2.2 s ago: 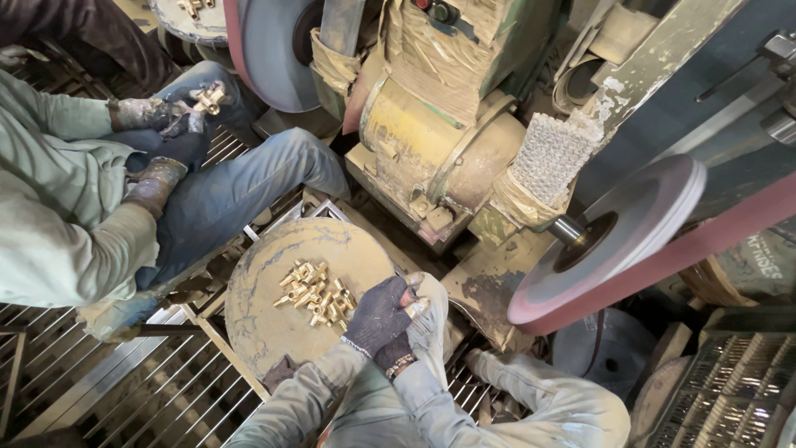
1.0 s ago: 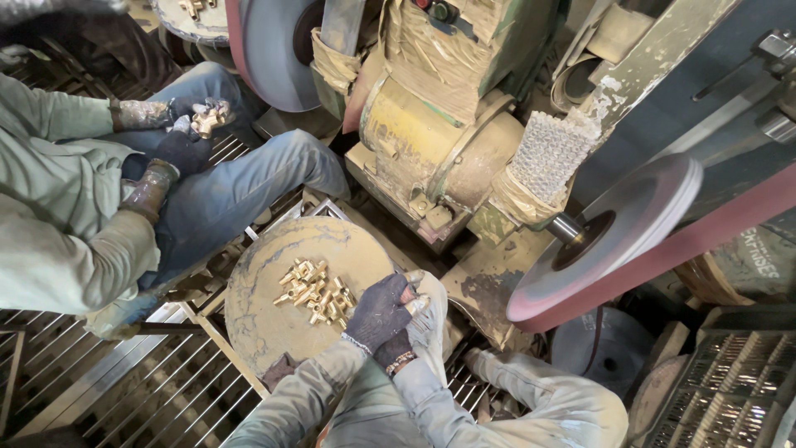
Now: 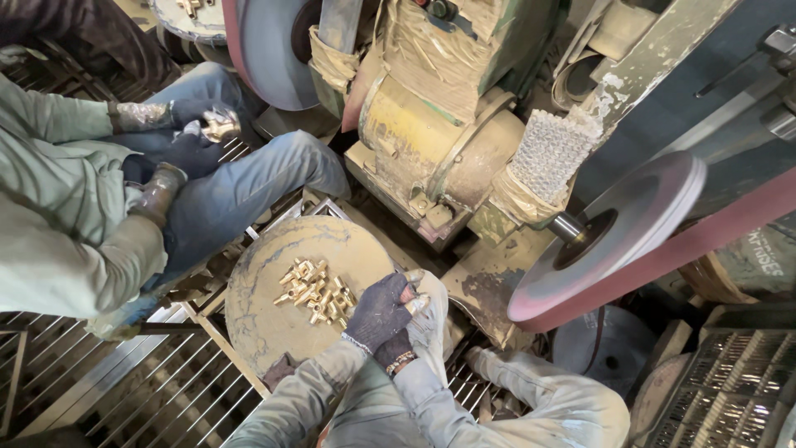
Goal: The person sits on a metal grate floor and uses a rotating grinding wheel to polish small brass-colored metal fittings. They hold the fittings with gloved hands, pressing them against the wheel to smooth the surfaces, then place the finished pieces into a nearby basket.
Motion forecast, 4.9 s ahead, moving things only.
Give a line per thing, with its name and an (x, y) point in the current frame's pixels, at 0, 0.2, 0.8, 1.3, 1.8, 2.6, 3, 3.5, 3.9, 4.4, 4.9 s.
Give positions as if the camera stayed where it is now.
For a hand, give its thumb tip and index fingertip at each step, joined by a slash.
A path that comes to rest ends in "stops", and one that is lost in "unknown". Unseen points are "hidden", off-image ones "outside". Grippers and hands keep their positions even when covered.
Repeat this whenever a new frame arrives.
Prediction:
brass cross-shaped fitting: hidden hidden hidden hidden hidden hidden (335, 306) (339, 308) (339, 305) (385, 304) (440, 337)
left hand: (427, 301)/(421, 272) (427, 301)/(421, 273) (428, 300)/(422, 273) (428, 299)/(422, 272) (429, 301)/(421, 273) (339, 284)/(329, 276) (330, 329)/(322, 322) (338, 317)/(330, 312) (334, 318)/(335, 309) (375, 319)/(377, 299) (429, 350)/(435, 324)
right hand: (363, 321)/(365, 303) (363, 322)/(365, 303) (363, 321)/(365, 302) (364, 318)/(362, 300) (362, 320)/(364, 301) (371, 306)/(371, 292) (369, 303)/(369, 287) (369, 304)/(369, 288) (373, 302)/(372, 286) (405, 315)/(398, 298) (435, 353)/(435, 332)

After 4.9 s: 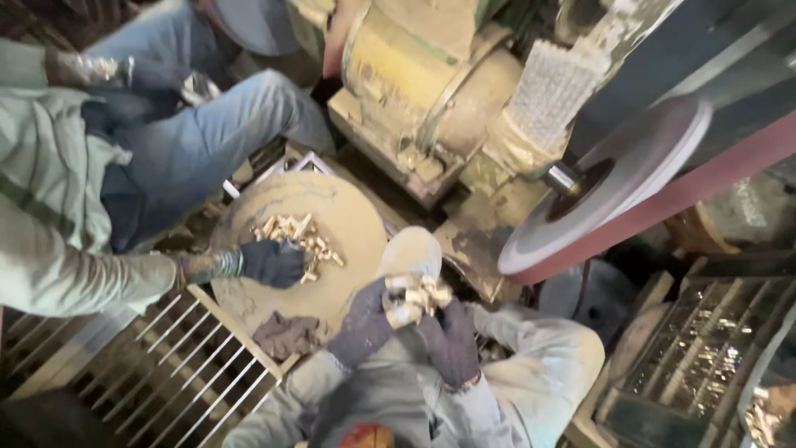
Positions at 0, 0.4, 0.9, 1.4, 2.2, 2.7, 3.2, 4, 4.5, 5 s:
brass cross-shaped fitting: (425, 295) (437, 295) (432, 295) (423, 295) (427, 295) (431, 290) (444, 290) (445, 294) (448, 318) (450, 316)
left hand: (414, 309)/(419, 282) (356, 262)/(338, 230) (318, 211)/(241, 171) (277, 178)/(175, 156) (423, 309)/(411, 281) (424, 303)/(418, 278) (427, 309)/(420, 279) (433, 306)/(425, 276) (429, 332)/(445, 295) (443, 320)/(441, 293)
right hand: (421, 311)/(421, 290) (432, 313)/(428, 300) (427, 312)/(423, 304) (422, 315)/(416, 309) (430, 306)/(434, 291) (429, 306)/(441, 293) (440, 312)/(457, 308) (429, 325)/(452, 299) (459, 313)/(443, 293) (438, 325)/(452, 299)

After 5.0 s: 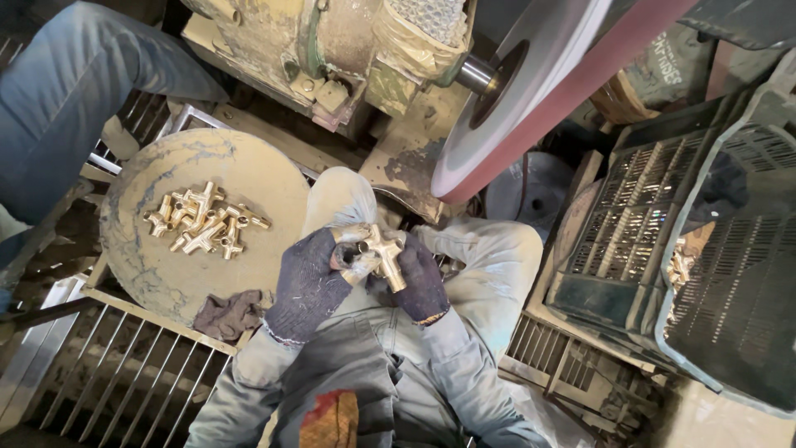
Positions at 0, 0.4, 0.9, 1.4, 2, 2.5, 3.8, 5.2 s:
brass cross-shaped fitting: (383, 254) (381, 255) (381, 261) (394, 258) (409, 286) (418, 284) (443, 280) (443, 233)
left hand: (371, 262)/(364, 233) (361, 263)/(357, 229) (369, 281)/(372, 245) (379, 293)/(374, 255) (374, 276)/(387, 260) (369, 287)/(384, 264) (416, 284)/(429, 263) (433, 232)/(438, 223)
right hand: (378, 264)/(386, 234) (396, 261)/(395, 243) (380, 283)/(397, 249) (396, 287)/(409, 257) (397, 305)/(400, 256) (415, 295)/(426, 271) (452, 303)/(451, 286) (441, 259)/(444, 243)

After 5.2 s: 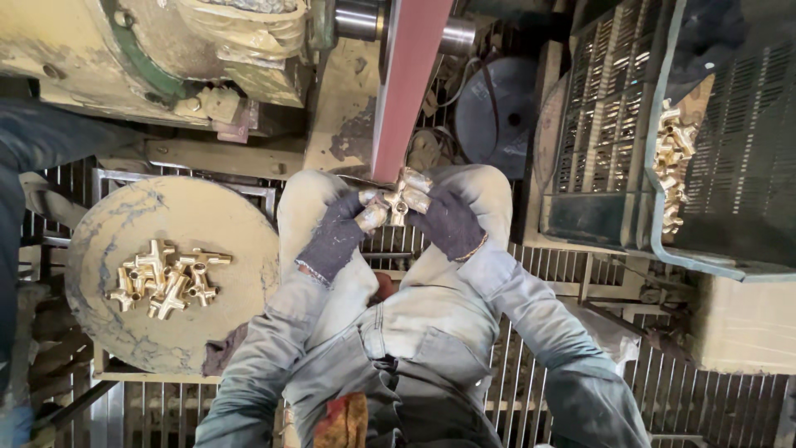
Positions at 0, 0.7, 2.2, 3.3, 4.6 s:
brass cross-shaped fitting: (399, 202) (394, 198) (395, 199) (389, 258) (393, 201)
left hand: (382, 211)/(388, 195) (383, 198)/(388, 189) (381, 201)/(384, 194) (369, 265)/(375, 238) (377, 201)/(383, 190)
right hand: (412, 225)/(409, 208) (405, 207)/(403, 184) (408, 199)/(403, 187) (395, 267)/(410, 239) (401, 210)/(404, 184)

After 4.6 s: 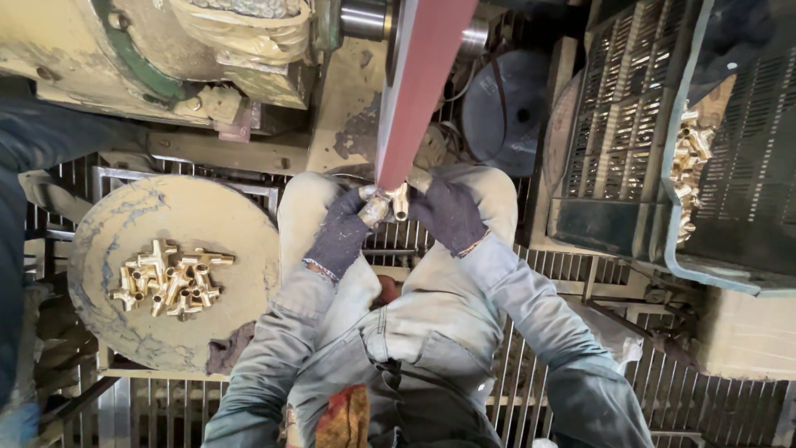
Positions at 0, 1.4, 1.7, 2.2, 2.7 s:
brass cross-shaped fitting: (397, 200) (399, 238) (395, 248) (393, 257) (393, 259)
left hand: (381, 201)/(387, 189) (372, 246)/(380, 221) (367, 258)/(377, 233) (365, 268)/(374, 242) (367, 276)/(375, 243)
right hand: (405, 210)/(408, 184) (405, 241)/(400, 232) (402, 263)/(400, 230) (407, 264)/(398, 243) (403, 266)/(407, 221)

